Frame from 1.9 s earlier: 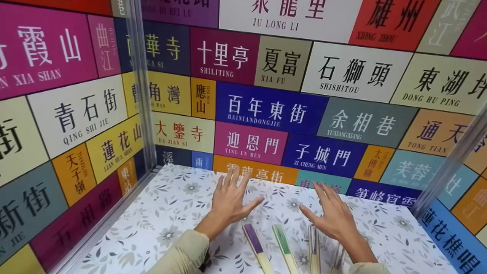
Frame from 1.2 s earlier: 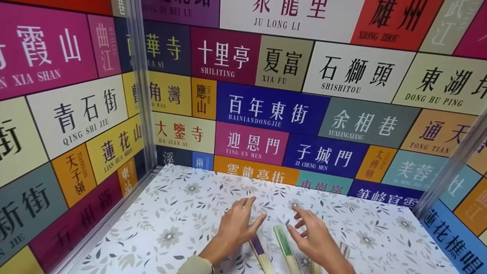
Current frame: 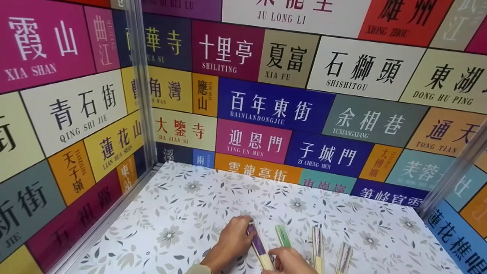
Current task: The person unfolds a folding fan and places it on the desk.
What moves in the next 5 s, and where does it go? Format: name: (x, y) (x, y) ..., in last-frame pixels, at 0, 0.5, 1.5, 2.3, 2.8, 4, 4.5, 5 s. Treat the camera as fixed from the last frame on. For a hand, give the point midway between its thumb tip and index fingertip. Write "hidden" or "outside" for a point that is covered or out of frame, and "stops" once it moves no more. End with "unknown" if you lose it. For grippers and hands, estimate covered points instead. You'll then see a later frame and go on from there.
purple folding fan: (260, 250) (264, 247) (277, 213) (280, 211) (281, 210) (285, 205) (287, 203) (288, 202)
left hand: (258, 223) (260, 219) (281, 206) (281, 209) (281, 210) (278, 207) stops
right hand: (271, 260) (274, 258) (283, 221) (287, 222) (288, 223) (292, 222) (295, 222) (297, 221)

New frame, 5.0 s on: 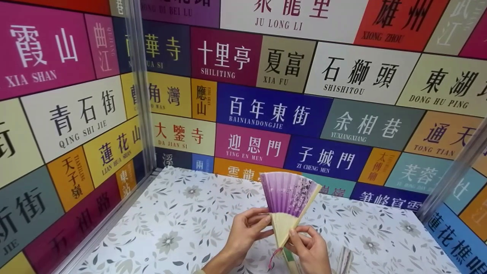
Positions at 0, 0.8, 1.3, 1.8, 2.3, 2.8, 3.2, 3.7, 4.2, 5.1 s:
right hand: (296, 225) (297, 224) (298, 224) (299, 224) (301, 224) (303, 224) (305, 223) stops

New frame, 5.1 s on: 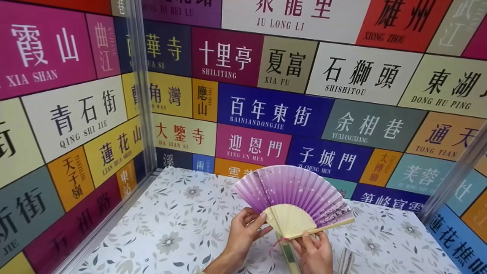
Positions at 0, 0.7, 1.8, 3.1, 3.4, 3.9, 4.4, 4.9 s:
purple folding fan: (291, 201) (291, 200) (290, 200) (250, 182) (230, 183) (215, 194) stops
green folding fan: (290, 258) (290, 258) (290, 258) (287, 251) (289, 255) (285, 254) (284, 252) (282, 233)
left hand: (269, 209) (269, 209) (283, 223) (246, 200) (224, 194) (211, 198) (210, 198) (234, 198)
right hand: (310, 223) (311, 223) (315, 224) (290, 250) (294, 258) (299, 267) (297, 262) (293, 243)

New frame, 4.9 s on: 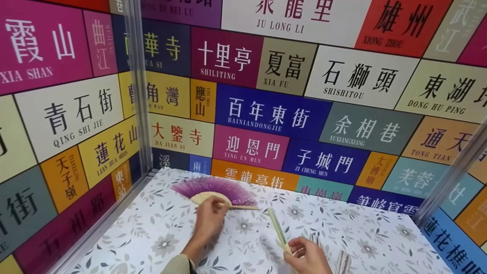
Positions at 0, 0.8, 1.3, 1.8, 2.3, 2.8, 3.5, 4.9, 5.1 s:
green folding fan: (280, 235) (291, 215) (291, 214) (290, 214) (292, 212) (293, 210) (295, 209) stops
left hand: (232, 200) (291, 215) (289, 217) (288, 218) (288, 218) (286, 217) (284, 215) (281, 212) (280, 212)
right hand: (291, 245) (294, 220) (296, 223) (296, 224) (297, 224) (298, 223) (303, 224) (310, 226) (310, 225)

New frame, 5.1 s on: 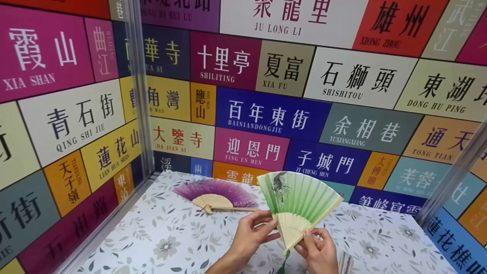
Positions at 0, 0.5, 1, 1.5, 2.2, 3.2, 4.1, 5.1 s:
left hand: (281, 213) (279, 214) (279, 213) (278, 213) (276, 212) (277, 214) (276, 216) (288, 228)
right hand: (311, 226) (312, 227) (314, 226) (314, 225) (316, 223) (321, 225) (324, 225) (320, 229)

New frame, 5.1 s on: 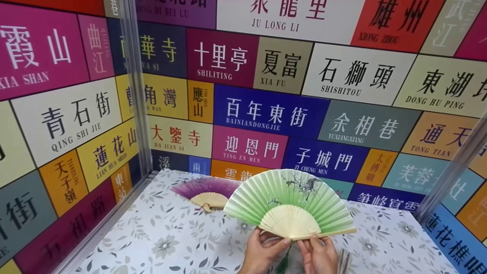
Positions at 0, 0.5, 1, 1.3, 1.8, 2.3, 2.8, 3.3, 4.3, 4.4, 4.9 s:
green folding fan: (289, 205) (280, 196) (270, 197) (276, 205) (281, 207) (285, 213) (277, 207) stops
grey-white patterned folding fan: hidden hidden (316, 253) (313, 258) (284, 262) (284, 245) (292, 230) (289, 216) stops
left hand: (287, 226) (274, 216) (263, 211) (265, 211) (268, 209) (271, 212) (279, 210) (290, 213) (286, 216) stops
right hand: (319, 226) (303, 228) (317, 254) (315, 261) (294, 264) (292, 249) (297, 235) (293, 219) stops

